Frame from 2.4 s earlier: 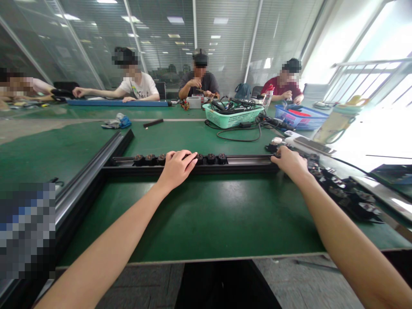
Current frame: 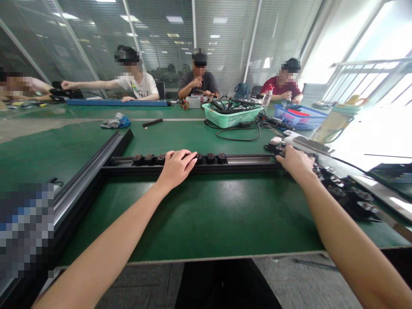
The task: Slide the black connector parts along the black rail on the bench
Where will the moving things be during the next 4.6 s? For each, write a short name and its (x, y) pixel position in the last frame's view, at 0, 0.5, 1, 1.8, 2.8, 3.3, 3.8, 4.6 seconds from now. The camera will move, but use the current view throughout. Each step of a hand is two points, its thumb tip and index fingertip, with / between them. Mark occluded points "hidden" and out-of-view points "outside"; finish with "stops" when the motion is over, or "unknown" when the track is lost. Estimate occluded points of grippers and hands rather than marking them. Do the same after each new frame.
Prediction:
black round connector part: (284, 153) (287, 151) (283, 149) (272, 149) hidden hidden hidden hidden
right hand: (277, 156)/(284, 155) (284, 149)/(294, 147) (283, 151)/(281, 143) (276, 155)/(270, 145) (241, 159)/(240, 145) (221, 175)/(216, 159) (218, 176)/(215, 160) (217, 176)/(215, 159)

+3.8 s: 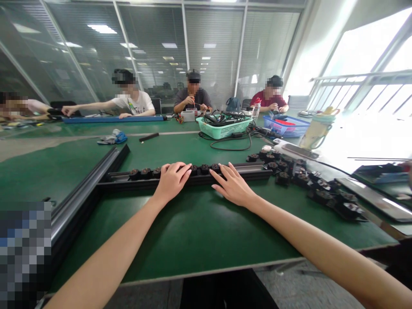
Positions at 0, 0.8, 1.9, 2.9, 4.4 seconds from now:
right hand: (213, 187)/(210, 171) (212, 186)/(210, 170) (214, 184)/(210, 171) (219, 180)/(212, 171) (221, 177)/(214, 170)

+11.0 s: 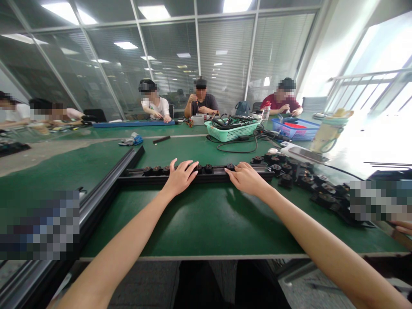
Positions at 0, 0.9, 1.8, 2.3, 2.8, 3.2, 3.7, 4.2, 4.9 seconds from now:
right hand: (229, 174)/(226, 170) (230, 174)/(227, 170) (230, 168)/(230, 160) (230, 168)/(230, 163) (231, 168)/(231, 162) (232, 168)/(232, 162) (232, 168)/(233, 164) (233, 168)/(232, 161) (233, 168)/(231, 165)

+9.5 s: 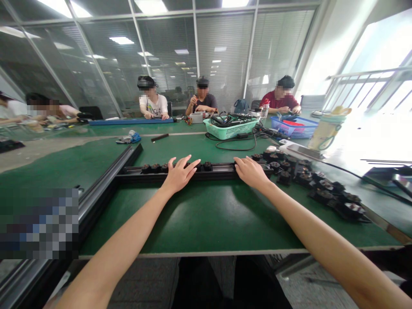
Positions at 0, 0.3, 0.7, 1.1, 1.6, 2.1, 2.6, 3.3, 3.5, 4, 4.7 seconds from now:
right hand: (237, 165)/(235, 161) (237, 165)/(236, 161) (239, 165)/(238, 163) (237, 165)/(238, 163) (237, 164)/(241, 160) (238, 164)/(242, 165) (240, 164)/(243, 165) (240, 164)/(244, 165) stops

